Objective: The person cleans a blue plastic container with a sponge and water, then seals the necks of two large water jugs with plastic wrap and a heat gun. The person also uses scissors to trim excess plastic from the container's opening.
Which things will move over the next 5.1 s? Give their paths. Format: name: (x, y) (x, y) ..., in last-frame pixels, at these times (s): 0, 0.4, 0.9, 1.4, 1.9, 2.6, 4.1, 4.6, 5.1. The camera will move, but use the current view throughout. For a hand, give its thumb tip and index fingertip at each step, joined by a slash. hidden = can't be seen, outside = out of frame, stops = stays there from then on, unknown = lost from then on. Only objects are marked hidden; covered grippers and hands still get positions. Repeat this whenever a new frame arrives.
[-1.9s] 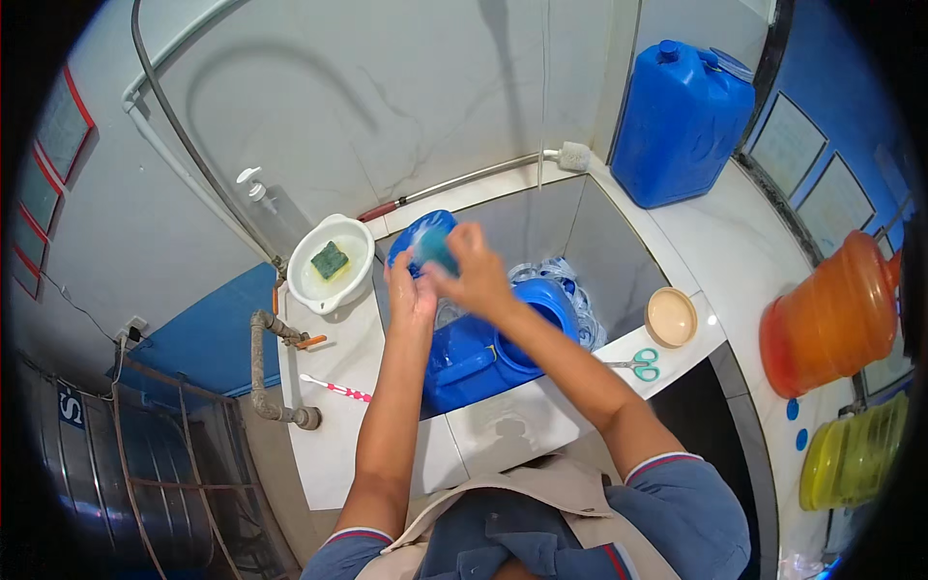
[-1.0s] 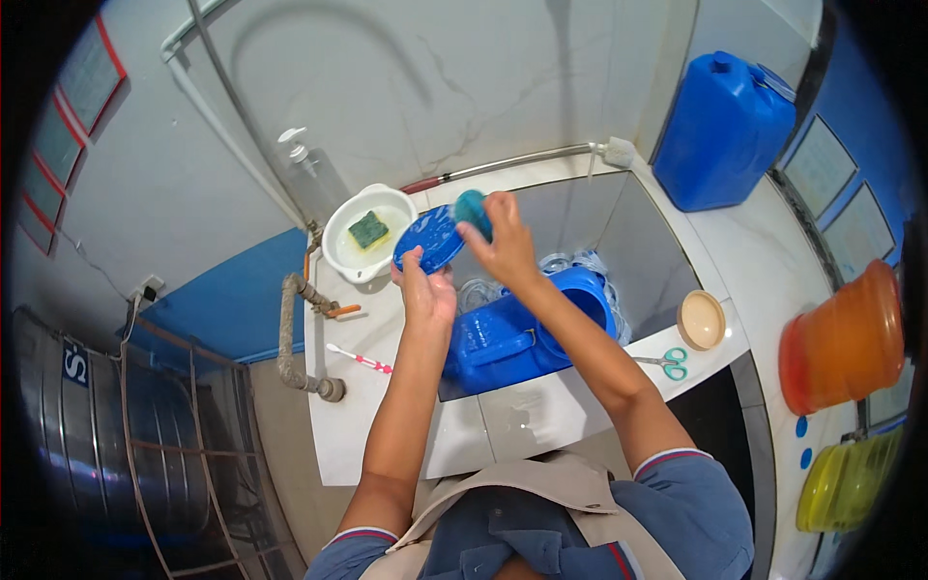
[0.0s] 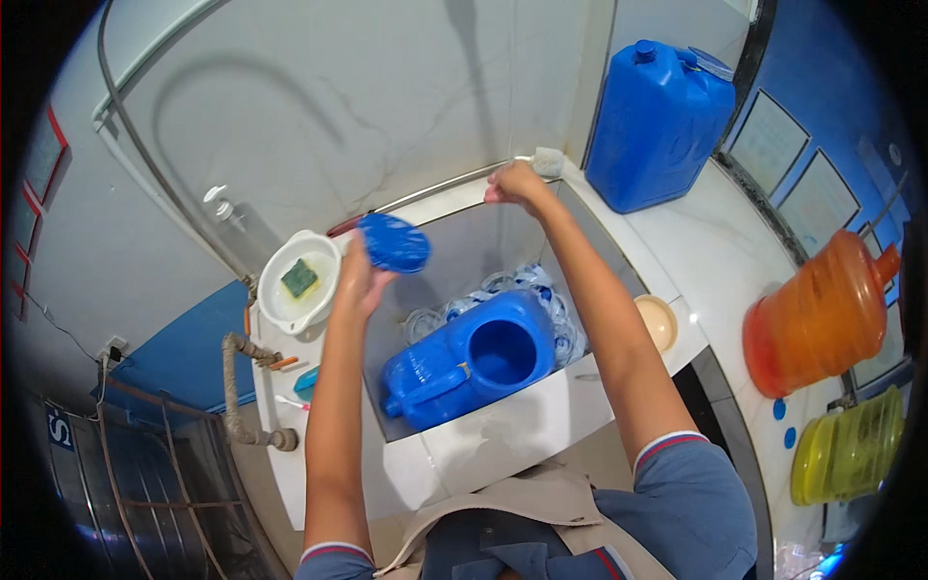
large round blue lid: (393, 244) (516, 219) (522, 212) (493, 212) (506, 210) (622, 211) (677, 263) stops
clear water hose: (513, 87) (533, 83) (543, 74) (544, 72) hidden hidden hidden hidden hidden
left hand: (354, 228)/(381, 226) (495, 187)/(501, 198) (504, 181)/(503, 193) (441, 169)/(455, 197) (476, 185)/(479, 189) (598, 227)/(594, 222) (725, 332)/(722, 331) (819, 330)/(816, 306) (798, 288)/(795, 263)
right hand: (490, 179)/(487, 182) (496, 165)/(493, 173) (492, 150)/(487, 159) (493, 148)/(493, 159) (437, 163)/(436, 168) (597, 220)/(604, 214) (711, 359)/(706, 359) (791, 510)/(783, 508) (804, 513)/(798, 510)

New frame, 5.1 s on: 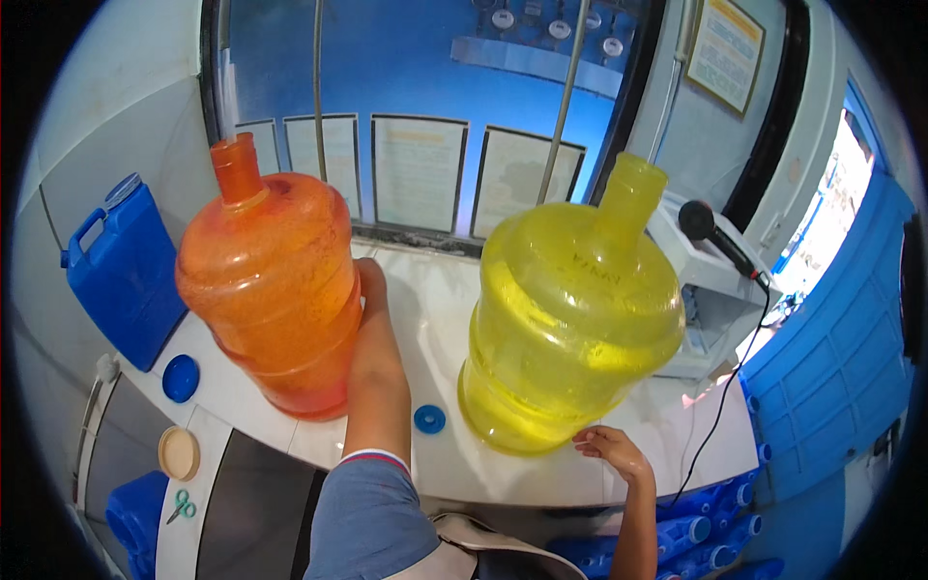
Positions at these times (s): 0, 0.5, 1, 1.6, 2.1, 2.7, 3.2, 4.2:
small blue jug cap: (429, 419) (429, 419) (429, 419) (434, 420) (429, 418) (417, 413) (518, 162) (650, 177)
left hand: (361, 260)/(332, 248) (380, 270)/(363, 261) (408, 307)/(391, 292) (425, 431)/(414, 406) (425, 416)/(407, 391) (386, 385)/(391, 386) (490, 146)/(512, 145) (617, 147)/(624, 159)
right hand: (590, 438)/(579, 439) (596, 437)/(587, 438) (591, 325)/(585, 329) (531, 320)/(527, 322) (531, 314)/(526, 312) (549, 308)/(543, 305) (563, 301)/(557, 297) (631, 197)/(638, 167)

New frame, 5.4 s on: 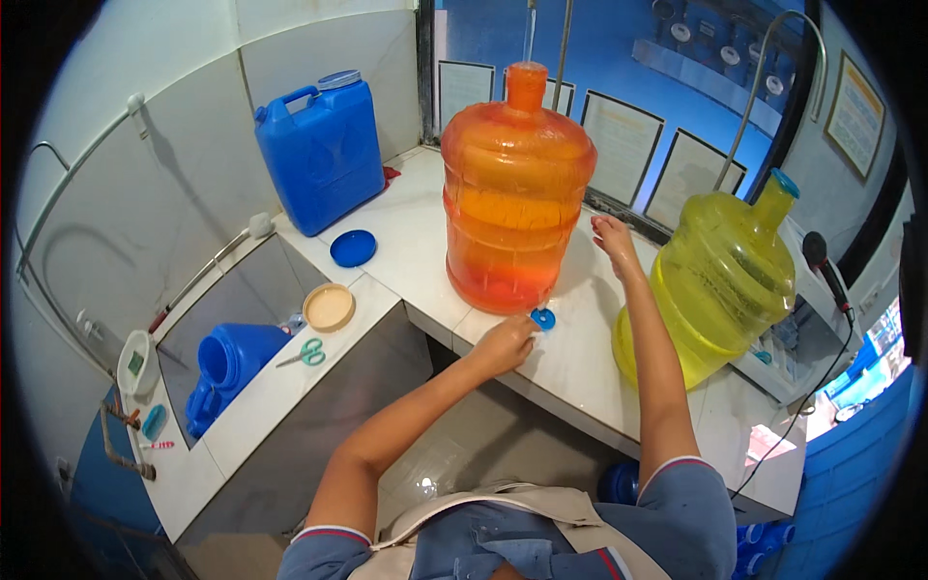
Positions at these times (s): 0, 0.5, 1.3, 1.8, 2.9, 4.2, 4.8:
small blue jug cap: (542, 318) (548, 313) (558, 305) (581, 291) (577, 281) (544, 66) (544, 72)
left hand: (531, 342)/(538, 329) (551, 346)/(559, 331) (558, 310)/(564, 293) (585, 266)/(595, 277) (586, 265)/(606, 278) (552, 65)/(553, 72) (536, 60)/(552, 70)
right hand: (592, 219)/(587, 217) (563, 216)/(561, 220) (583, 285)/(574, 292) (595, 296)/(596, 291) (577, 286)/(590, 282) (547, 77)/(545, 57) (540, 81)/(543, 64)

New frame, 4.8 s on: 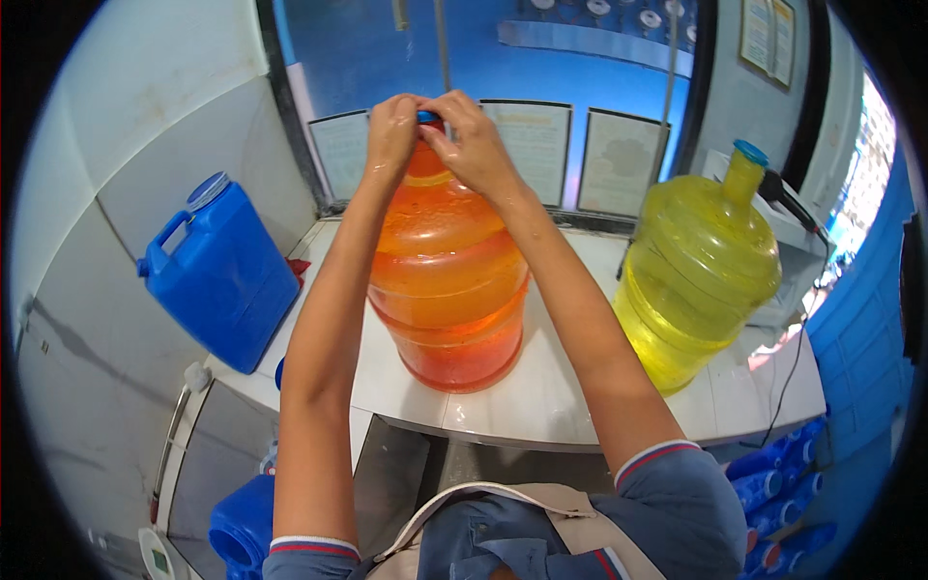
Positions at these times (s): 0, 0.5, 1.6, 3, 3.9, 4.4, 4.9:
blue printed plastic seal sleeve: hidden hidden hidden (694, 105) (697, 114) (742, 122) (745, 140)
left hand: (410, 100)/(430, 105) (384, 94)/(401, 93) (680, 412)/(686, 404) (666, 94)/(656, 96) (680, 83)/(664, 95) (730, 129)/(706, 115) (733, 168)/(708, 138)
right hand: (425, 128)/(422, 105) (408, 127)/(403, 111) (701, 256)/(704, 255) (786, 171)/(776, 154) (742, 133)/(727, 119) (741, 141)/(722, 128) (741, 149)/(707, 140)

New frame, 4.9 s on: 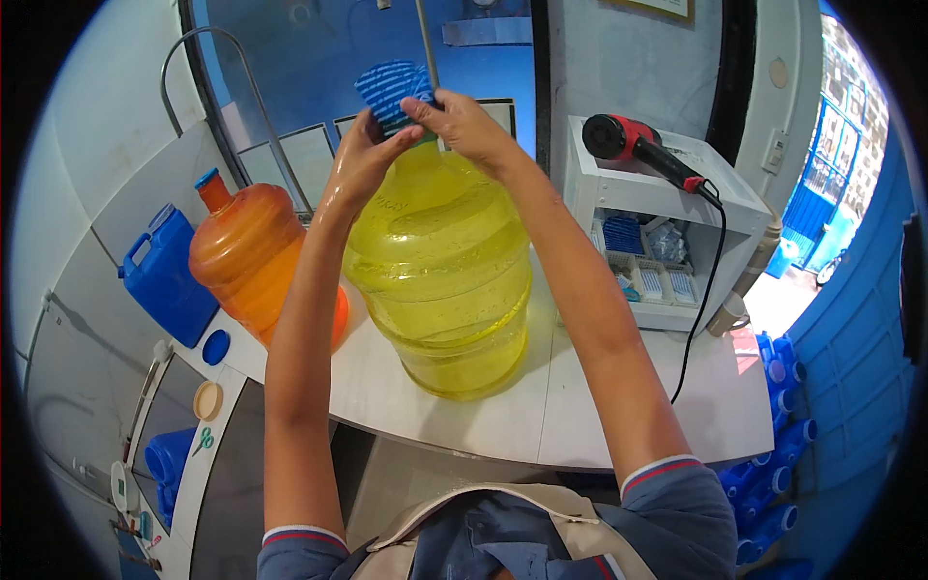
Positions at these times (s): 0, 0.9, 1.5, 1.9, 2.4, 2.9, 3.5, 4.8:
blue printed plastic seal sleeve: (396, 96) (408, 127) stops
blue printed plastic seal sleeve: hidden hidden hidden (621, 282) (490, 293) (171, 251) (194, 170) (225, 173)
left hand: (422, 132)/(403, 109) (574, 326)/(581, 313) (554, 301)/(557, 302) (611, 283)/(617, 293) (470, 296)/(490, 293) (175, 247)/(185, 244) (198, 159)/(203, 171) (242, 170)/(224, 170)
right hand: (411, 107)/(414, 110) (602, 249)/(610, 241) (614, 228)/(613, 231) (623, 310)/(633, 291) (520, 321)/(529, 283) (306, 340)/(310, 314) (323, 354)/(324, 344) (312, 333)/(315, 319)

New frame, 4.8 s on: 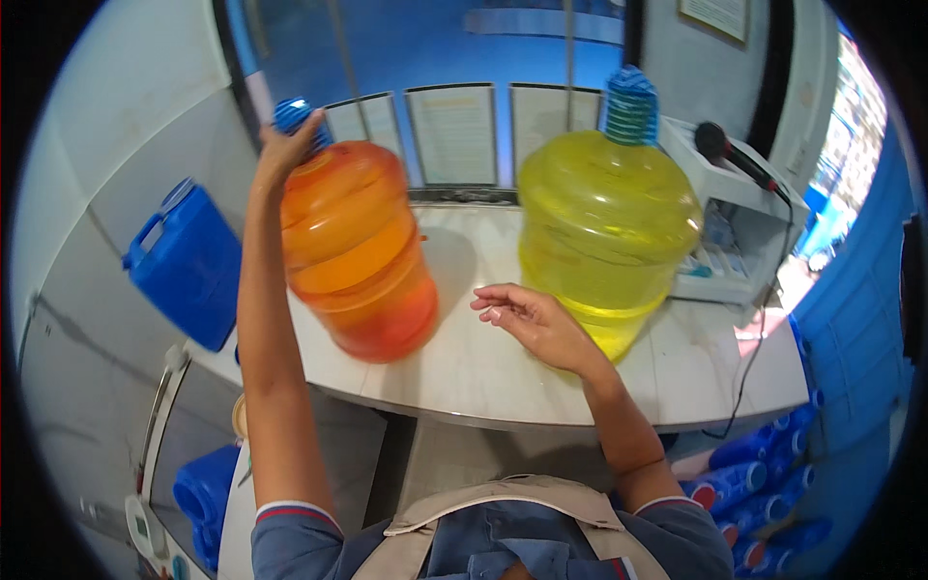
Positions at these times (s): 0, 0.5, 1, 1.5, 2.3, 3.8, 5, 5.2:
blue printed plastic seal sleeve: (631, 106) (631, 106) (608, 95) (603, 94) (601, 97) (592, 107) (592, 116) (586, 108)
red and black heat gun: (728, 152) (711, 142) (710, 112) (800, 116) (798, 107) (763, 183) (752, 187) (747, 195)
left hand: (315, 127)/(281, 129) (450, 118)/(404, 93) (627, 107)/(592, 93) (623, 111)/(563, 92) (622, 121)/(568, 100) (569, 144)/(545, 101) (626, 63)/(578, 58) (620, 82)/(598, 82)
right hand: (489, 311)/(475, 297) (734, 152)/(736, 140) (717, 141)/(718, 135) (803, 145)/(782, 132) (809, 143)/(781, 131) (770, 220)/(749, 209) (757, 220)/(739, 215) (755, 230)/(734, 222)

